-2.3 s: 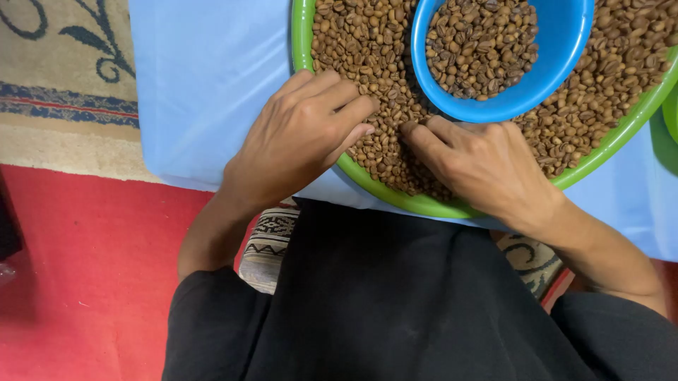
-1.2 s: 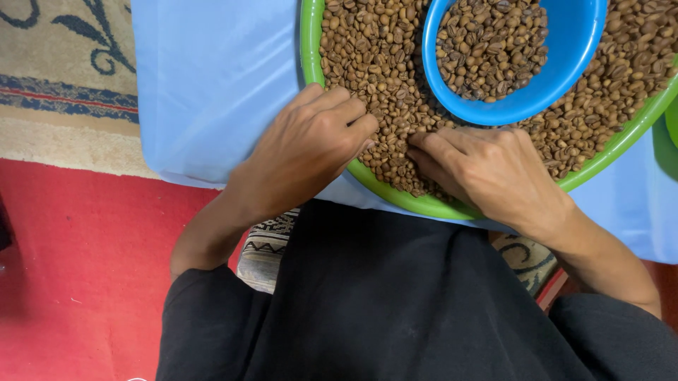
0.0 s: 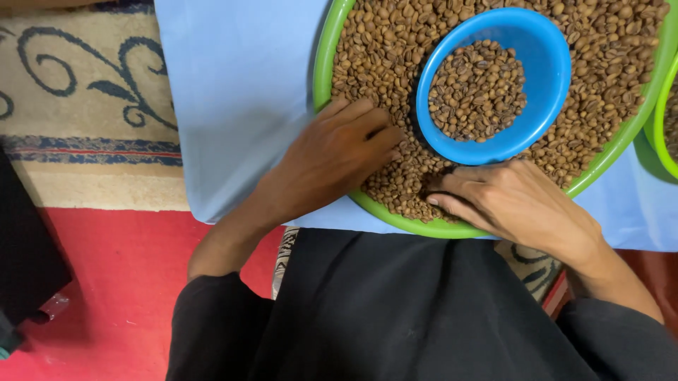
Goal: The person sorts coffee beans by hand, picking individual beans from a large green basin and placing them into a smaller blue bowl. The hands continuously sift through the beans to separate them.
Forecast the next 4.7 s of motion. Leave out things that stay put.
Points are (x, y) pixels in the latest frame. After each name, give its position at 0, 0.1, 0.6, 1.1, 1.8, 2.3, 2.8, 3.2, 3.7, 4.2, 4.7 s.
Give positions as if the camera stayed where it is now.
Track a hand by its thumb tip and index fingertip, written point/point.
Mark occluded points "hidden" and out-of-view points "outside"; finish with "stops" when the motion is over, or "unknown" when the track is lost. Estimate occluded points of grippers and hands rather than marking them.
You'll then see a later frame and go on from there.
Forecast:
left hand: (395, 148)/(391, 143) (391, 136)/(382, 132) (382, 92)/(379, 80) (392, 77)/(394, 80) (498, 130)/(492, 107) (515, 129)/(508, 106) (497, 134)/(488, 113) (456, 132)/(451, 117) (450, 122)/(445, 104) (466, 118)/(462, 101) (473, 112)/(468, 91)
right hand: (437, 207)/(440, 194) (437, 207)/(435, 190) (431, 204)/(422, 185) (547, 154)/(546, 134) (587, 126)/(590, 104) (590, 117)/(600, 104) (593, 121)/(594, 107) (594, 123)/(596, 111) (583, 93)/(606, 84) (537, 124)/(540, 107) (592, 58)/(613, 48)

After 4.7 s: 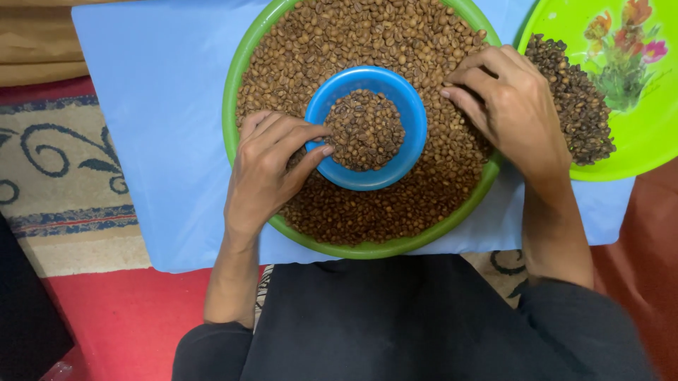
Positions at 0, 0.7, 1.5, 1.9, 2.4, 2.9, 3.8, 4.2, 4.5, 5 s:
left hand: (335, 149)/(328, 134) (283, 126)/(278, 120) (292, 116)/(284, 94) (298, 113)/(292, 93) (294, 122)/(290, 106) (296, 104)/(291, 80) (297, 106)/(303, 70) (292, 110)/(302, 76) (313, 99)/(308, 71) (296, 94)/(305, 82)
right hand: (440, 90)/(454, 80) (390, 142)/(393, 125) (432, 95)/(424, 83) (430, 92)/(420, 79) (450, 86)/(427, 80) (441, 69)/(434, 42) (442, 91)/(430, 64) (427, 98)/(421, 75) (415, 90)/(414, 68) (419, 78)/(427, 70)

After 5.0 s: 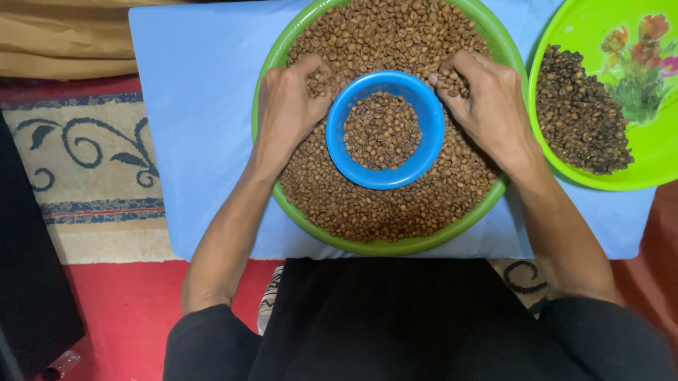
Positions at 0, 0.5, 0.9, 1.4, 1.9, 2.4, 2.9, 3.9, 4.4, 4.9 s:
left hand: (321, 93)/(331, 83) (328, 98)/(337, 73) (346, 96)/(334, 70) (348, 55)/(352, 40) (349, 78)/(342, 61) (343, 81)/(341, 63) (333, 67)/(343, 43) (358, 151)/(366, 149) (374, 215)/(374, 203) (380, 204)/(386, 196)
right hand: (437, 83)/(446, 75) (455, 81)/(437, 69) (436, 71)/(429, 54) (408, 54)/(396, 35) (414, 75)/(429, 65) (416, 78)/(418, 65) (463, 71)/(452, 65) (502, 120)/(491, 115) (429, 202)/(425, 189) (416, 199)/(415, 188)

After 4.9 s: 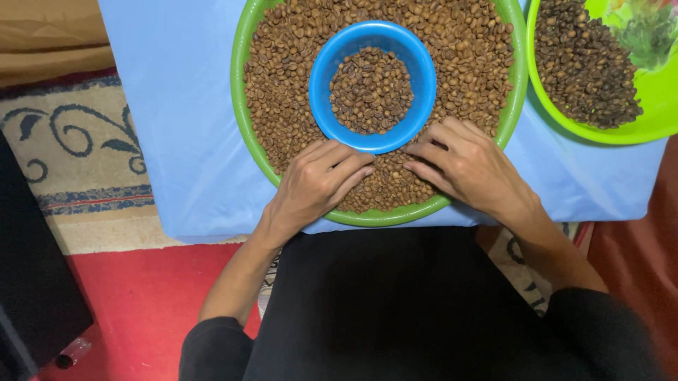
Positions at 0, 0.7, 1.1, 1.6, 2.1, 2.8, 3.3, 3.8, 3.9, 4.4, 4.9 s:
brown coffee bean: hidden hidden (406, 156) (399, 140) (400, 132) hidden hidden hidden hidden hidden hidden
brown coffee bean: hidden hidden hidden hidden hidden (404, 168) (389, 156) (378, 131) (377, 130) hidden hidden
left hand: (371, 168)/(377, 160) (355, 167)/(359, 156) (372, 172)/(380, 163) (375, 169)/(374, 170) (367, 168)/(366, 166) (369, 172)/(371, 168) (352, 161)/(355, 157) (331, 153)/(334, 149) (332, 154)/(334, 150) (330, 157)/(332, 151) (323, 178)/(319, 166)
right hand: (409, 162)/(408, 151) (407, 163)/(412, 152) (409, 161)/(413, 153) (400, 145)/(398, 135) (403, 137)/(399, 128) (407, 173)/(411, 168) (391, 161)/(390, 153) (380, 135)/(382, 130) (379, 134)/(382, 129) (378, 135)/(381, 133) (370, 163)/(375, 157)

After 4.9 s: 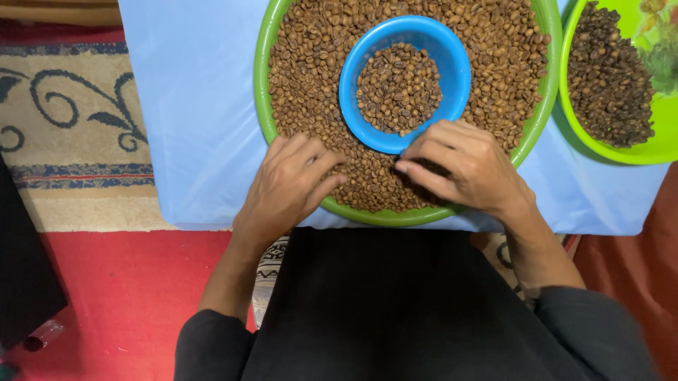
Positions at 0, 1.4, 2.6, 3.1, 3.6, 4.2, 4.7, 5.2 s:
brown coffee bean: hidden (367, 179) (378, 179) (395, 128) hidden hidden hidden hidden
left hand: (346, 176)/(343, 162) (346, 168)/(348, 153) (337, 153)/(343, 146) (347, 153)/(351, 146) (384, 136)/(391, 112) (358, 191)/(343, 179) (362, 174)/(360, 166) (375, 166)/(377, 157)
right hand: (399, 164)/(403, 159) (367, 183)/(375, 180) (378, 186)/(381, 179) (397, 135)/(397, 122) (409, 136)/(409, 126) (407, 190)/(418, 186) (415, 184)/(420, 176) (401, 168)/(397, 160)

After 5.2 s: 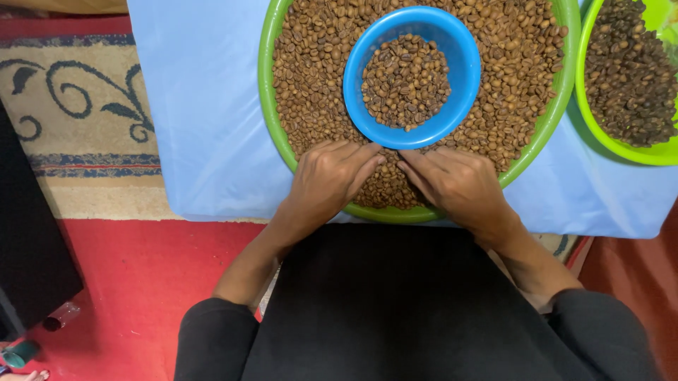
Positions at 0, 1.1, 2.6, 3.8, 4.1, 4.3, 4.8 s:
left hand: (378, 160)/(381, 151) (382, 163)/(388, 155) (369, 167)/(361, 162) (367, 153)/(365, 151) (372, 163)/(371, 157) (376, 181)/(370, 168) (383, 183)/(376, 179)
right hand: (405, 163)/(401, 154) (395, 168)/(399, 166) (406, 181)/(408, 172) (411, 169)/(412, 165) (411, 177)/(410, 168) (412, 185)/(417, 179) (408, 191)/(406, 186)

